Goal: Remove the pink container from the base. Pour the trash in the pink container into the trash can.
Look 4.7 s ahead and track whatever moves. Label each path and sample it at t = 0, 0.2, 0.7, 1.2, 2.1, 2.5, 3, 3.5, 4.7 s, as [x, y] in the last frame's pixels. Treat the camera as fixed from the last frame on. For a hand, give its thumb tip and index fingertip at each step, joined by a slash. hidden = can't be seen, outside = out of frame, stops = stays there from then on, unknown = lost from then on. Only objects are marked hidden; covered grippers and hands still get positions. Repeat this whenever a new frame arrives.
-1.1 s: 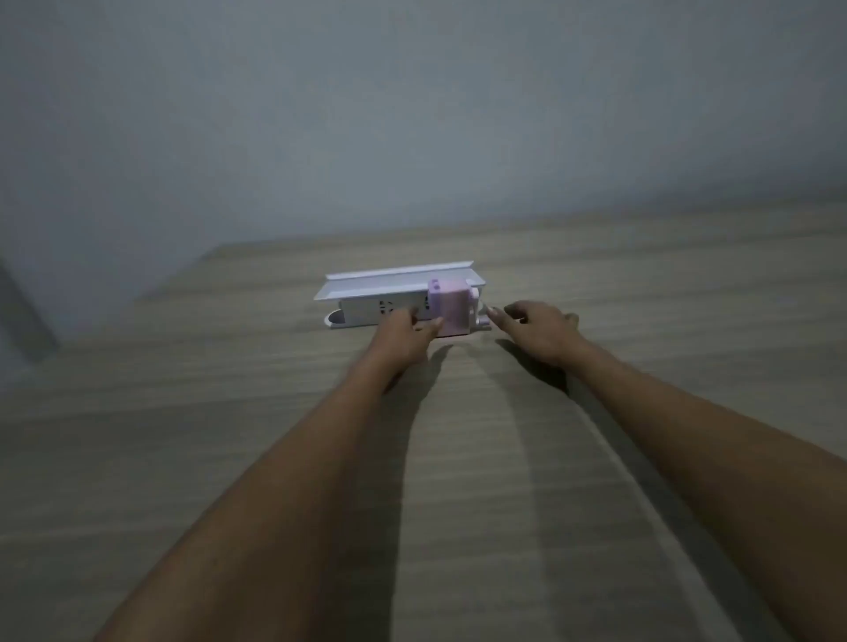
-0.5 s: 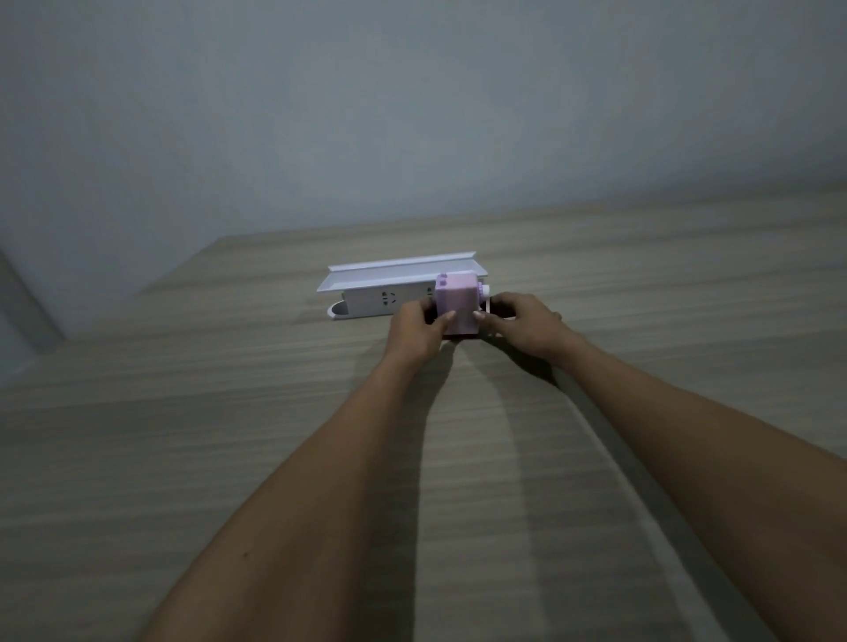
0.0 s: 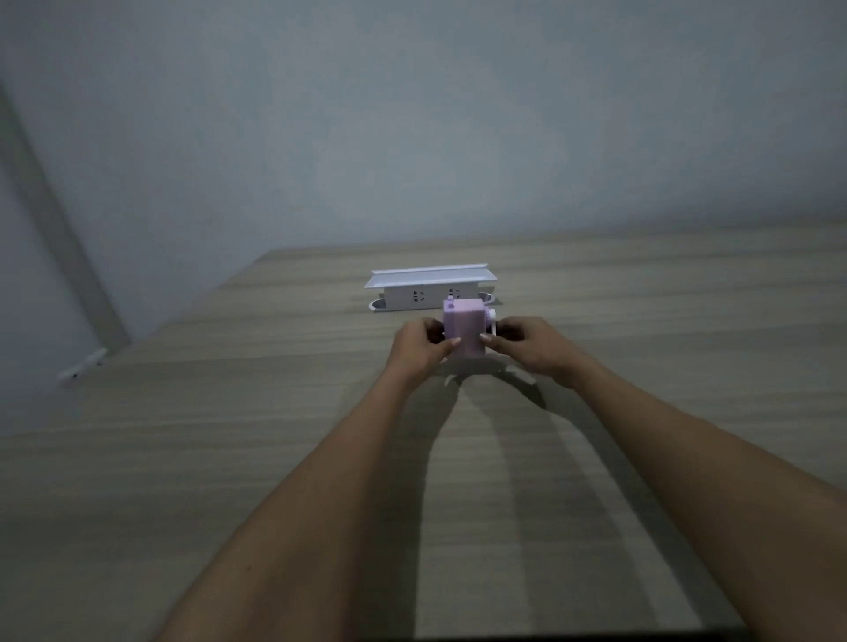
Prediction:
pink pencil sharpener base: [466, 326] [467, 348] [474, 369] [472, 369] [481, 377] stops
small translucent pink container: hidden hidden hidden hidden [508, 348] [796, 400] outside outside outside
left hand: [458, 343]/[449, 334] [460, 366]/[450, 354] [469, 394]/[450, 360] [460, 401]/[440, 356] [503, 380]/[469, 312] [805, 434]/[714, 343] outside outside outside
right hand: [483, 337]/[488, 349] [488, 357]/[491, 363] [491, 380]/[486, 361] [490, 377]/[486, 353] [531, 370]/[525, 330] outside/[817, 368] outside outside outside

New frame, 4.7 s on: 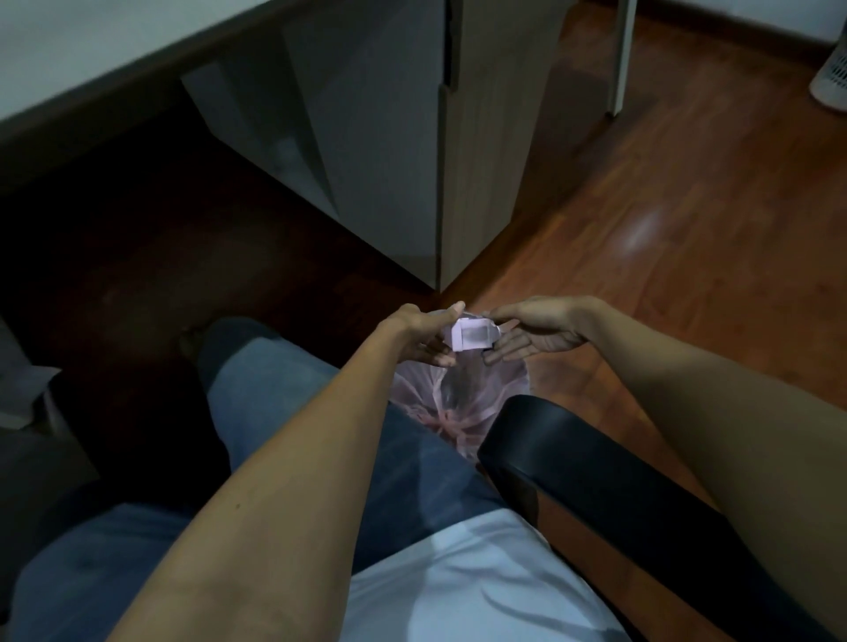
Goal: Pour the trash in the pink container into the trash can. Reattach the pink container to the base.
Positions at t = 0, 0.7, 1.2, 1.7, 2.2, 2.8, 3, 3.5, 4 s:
small translucent pink container: [472, 334] [476, 285] [458, 18] outside outside outside outside outside hidden
left hand: [468, 307]/[443, 334] [473, 305]/[462, 273] [450, 52]/[434, 4] outside outside outside outside outside outside
right hand: [492, 316]/[491, 325] [501, 298]/[482, 278] [495, 76]/[469, 15] outside outside outside outside outside outside

